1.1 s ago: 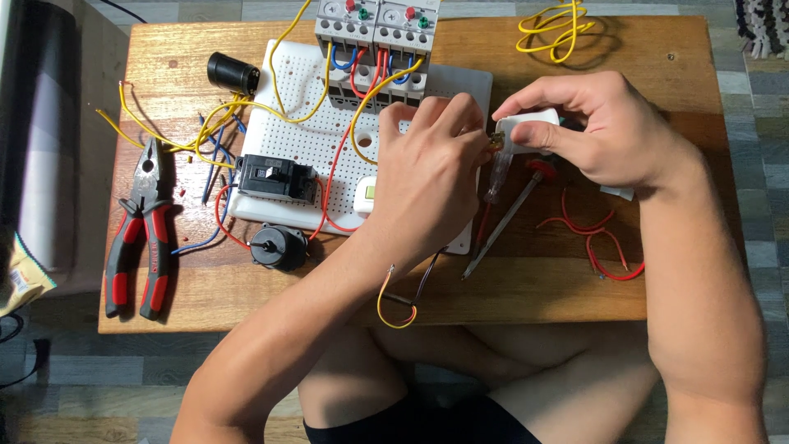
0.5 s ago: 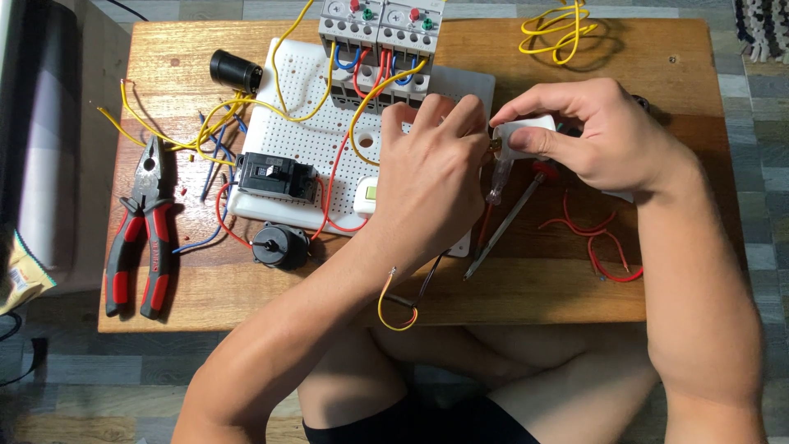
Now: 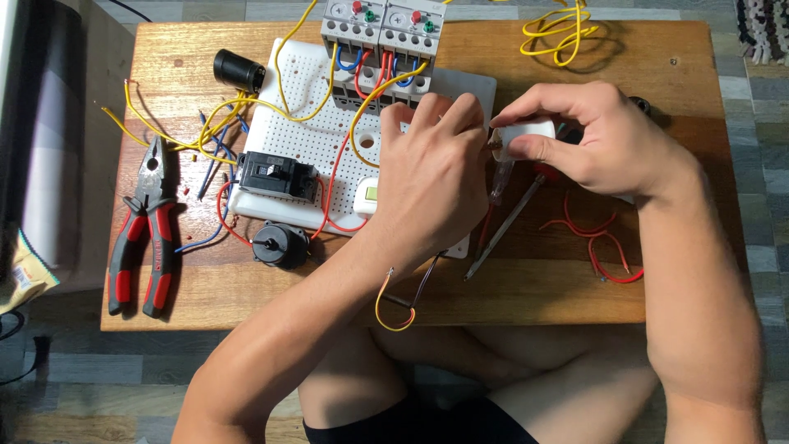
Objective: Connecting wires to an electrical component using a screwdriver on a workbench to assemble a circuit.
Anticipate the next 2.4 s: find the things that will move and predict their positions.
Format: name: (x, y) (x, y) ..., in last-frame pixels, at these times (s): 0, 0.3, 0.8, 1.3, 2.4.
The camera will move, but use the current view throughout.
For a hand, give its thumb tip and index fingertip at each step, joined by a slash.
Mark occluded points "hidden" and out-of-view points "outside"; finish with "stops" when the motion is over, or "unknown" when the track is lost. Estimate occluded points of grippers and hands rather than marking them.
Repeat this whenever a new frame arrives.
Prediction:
right hand: (520, 153)/(504, 128) (520, 156)/(490, 120) (503, 154)/(491, 114) (508, 148)/(490, 106) (483, 124)/(485, 121)

